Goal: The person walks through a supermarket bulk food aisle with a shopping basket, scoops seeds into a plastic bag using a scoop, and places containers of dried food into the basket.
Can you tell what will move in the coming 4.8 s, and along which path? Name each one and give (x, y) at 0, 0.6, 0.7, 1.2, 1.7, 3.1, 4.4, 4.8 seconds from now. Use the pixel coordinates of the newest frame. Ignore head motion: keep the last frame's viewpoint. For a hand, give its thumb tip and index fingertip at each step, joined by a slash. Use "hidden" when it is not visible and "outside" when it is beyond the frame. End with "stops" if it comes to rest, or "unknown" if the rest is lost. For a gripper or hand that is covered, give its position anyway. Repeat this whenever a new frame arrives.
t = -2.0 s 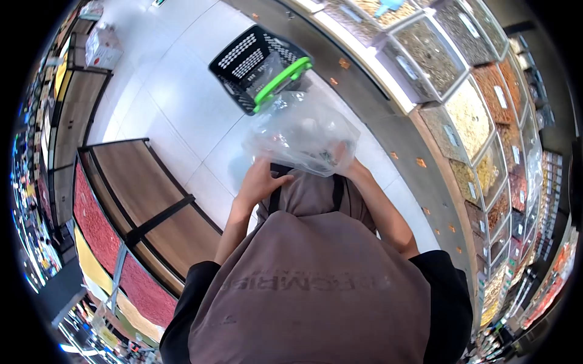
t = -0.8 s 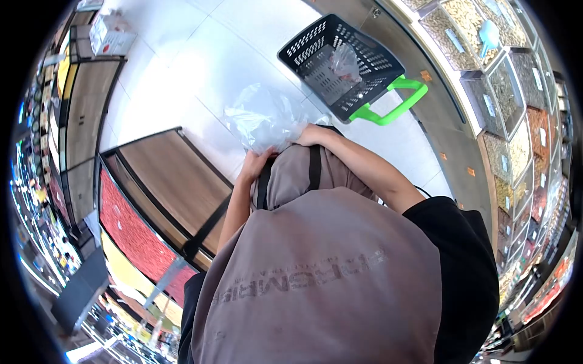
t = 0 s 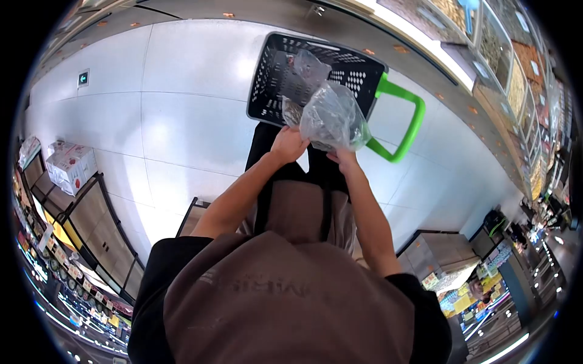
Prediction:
black shopping basket with green handle: (314, 82) (314, 82) (314, 82) (314, 82) (314, 82) (314, 82) (324, 97) (365, 118)
clear plastic bag with dark contents: (332, 116) (300, 93) (300, 96) (291, 98) (293, 85) stops
left hand: (310, 138)/(305, 135) (288, 99)/(282, 108) (288, 101)/(281, 107) (276, 104)/(274, 99) (275, 105)/(273, 102) (338, 199)/(336, 195) (394, 183)/(390, 173) (375, 216)/(377, 207)
right hand: (331, 138)/(334, 135) (308, 107)/(310, 102) (306, 106)/(309, 103) (302, 108)/(302, 105) (293, 115)/(296, 116) (356, 206)/(347, 201) (380, 207)/(383, 197) (404, 217)/(423, 214)

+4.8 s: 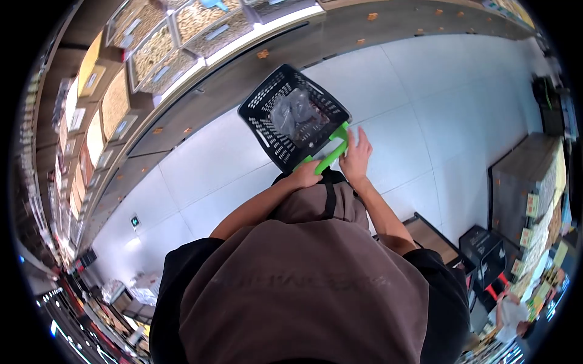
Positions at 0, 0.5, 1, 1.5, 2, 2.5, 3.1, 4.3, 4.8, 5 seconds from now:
black shopping basket with green handle: (293, 116) (330, 121) (346, 101) (364, 76) (398, 51) (429, 42) (462, 36) (497, 36) (507, 37) (509, 37)
left hand: (322, 176)/(321, 166) (297, 180)/(295, 176) (318, 143)/(315, 139) (344, 97)/(340, 94) (380, 43)/(377, 42) (417, 27)/(417, 25) (460, 21)/(457, 21) (502, 28)/(499, 27) (507, 27)/(505, 27) (509, 25)/(507, 24)
right hand: (348, 151)/(358, 130) (312, 185)/(318, 186) (335, 154)/(340, 155) (357, 111)/(360, 113) (390, 58)/(393, 63) (424, 41)/(427, 46) (466, 33)/(467, 37) (504, 35)/(504, 39) (509, 34)/(509, 37) (511, 31)/(511, 34)

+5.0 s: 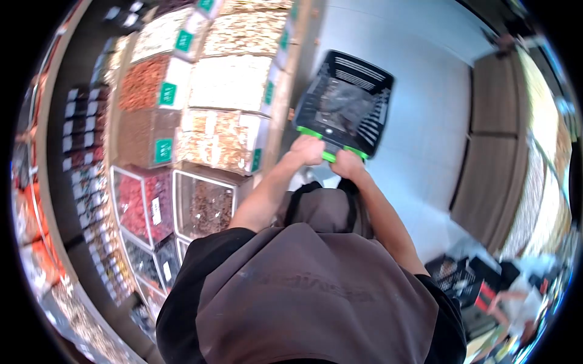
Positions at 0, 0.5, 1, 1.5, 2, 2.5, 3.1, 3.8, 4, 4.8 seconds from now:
black shopping basket with green handle: (344, 103) (363, 69) (351, 56) (348, 63) stops
clear plastic bag for red dried fruit: (356, 108) (356, 108) (356, 108) (356, 108) (356, 108) (339, 104) (352, 96) (331, 78) (285, 110) (173, 126)
left hand: (316, 157)/(313, 154) (328, 97)/(310, 83) (301, 55)/(296, 54) (329, 100)/(328, 103) (366, 125)/(365, 128) (342, 98)/(331, 93) (351, 74)/(355, 84) (266, 92)/(294, 105) (247, 133)/(266, 134) (190, 170)/(195, 144)
right hand: (333, 163)/(340, 163) (326, 81)/(336, 86) (300, 46)/(300, 50) (354, 98)/(359, 112) (380, 110)/(382, 122) (358, 104)/(362, 110) (390, 89)/(382, 99) (332, 79)/(315, 63) (276, 128)/(264, 121) (152, 157)/(160, 147)

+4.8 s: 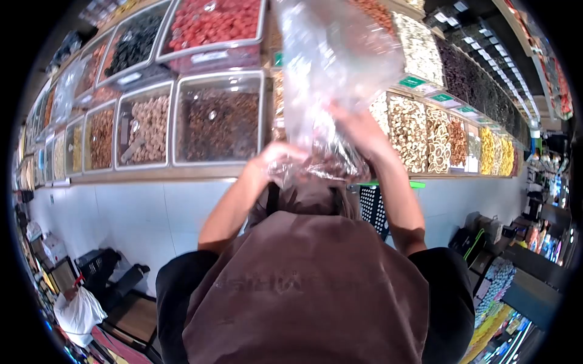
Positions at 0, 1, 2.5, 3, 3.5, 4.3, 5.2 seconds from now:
clear plastic bag for red dried fruit: (330, 86) (381, 43) hidden hidden (448, 35) (209, 130) (221, 145)
left hand: (303, 154)/(324, 141) (372, 46)/(368, 51) unknown
right hand: (322, 104)/(325, 101) (413, 76)/(394, 72) unknown

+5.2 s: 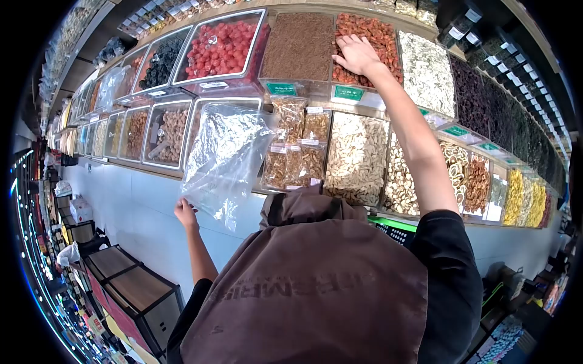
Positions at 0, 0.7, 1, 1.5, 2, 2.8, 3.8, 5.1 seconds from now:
black shopping basket with green handle: (394, 233) (394, 233) (394, 233) (394, 233) (394, 233) (394, 233) (358, 264) (256, 267)
clear plastic bag for red dried fruit: (228, 159) (233, 157) (232, 157) (239, 154) (235, 149) (206, 140) (205, 164) (205, 164)
left hand: (183, 197)/(188, 198) (188, 192)/(192, 193) (192, 194)/(197, 194) (192, 191)/(202, 187) (189, 169)/(189, 166) (198, 157)/(198, 157) (253, 277)/(252, 280) (209, 302)/(203, 296)
right hand: (334, 55)/(341, 43) (333, 57)/(338, 46) (333, 58)/(339, 47) (327, 50)/(336, 33) (342, 122)/(349, 112) (327, 236)/(328, 234) (370, 231)/(369, 232) (222, 275)/(227, 280)

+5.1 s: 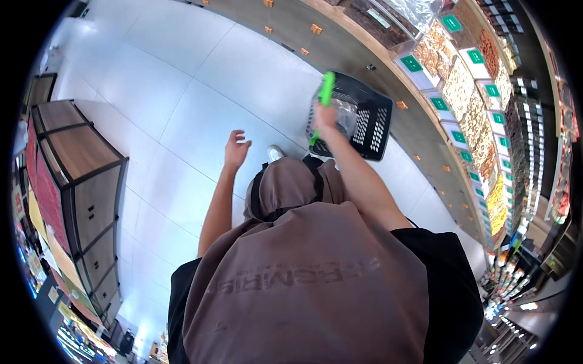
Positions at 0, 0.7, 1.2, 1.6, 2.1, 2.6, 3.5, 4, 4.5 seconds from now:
black shopping basket with green handle: (353, 116) (294, 93) (295, 42) (254, 19) (193, 0) outside outside outside outside
clear plastic bag for red dried fruit: (414, 11) (414, 11) (414, 11) (414, 11) (414, 11) (414, 11) outside outside hidden
left hand: (251, 143)/(243, 132) (267, 155)/(266, 150) (300, 112)/(294, 114) (280, 80)/(274, 83) (235, 43)/(232, 47) (197, 21)/(194, 25) (183, 3)/(179, 6) outside outside
right hand: (314, 104)/(316, 113) (287, 158)/(287, 153) (316, 100)/(315, 97) (292, 69)/(292, 67) (246, 30)/(249, 30) (205, 9)/(209, 9) outside outside outside

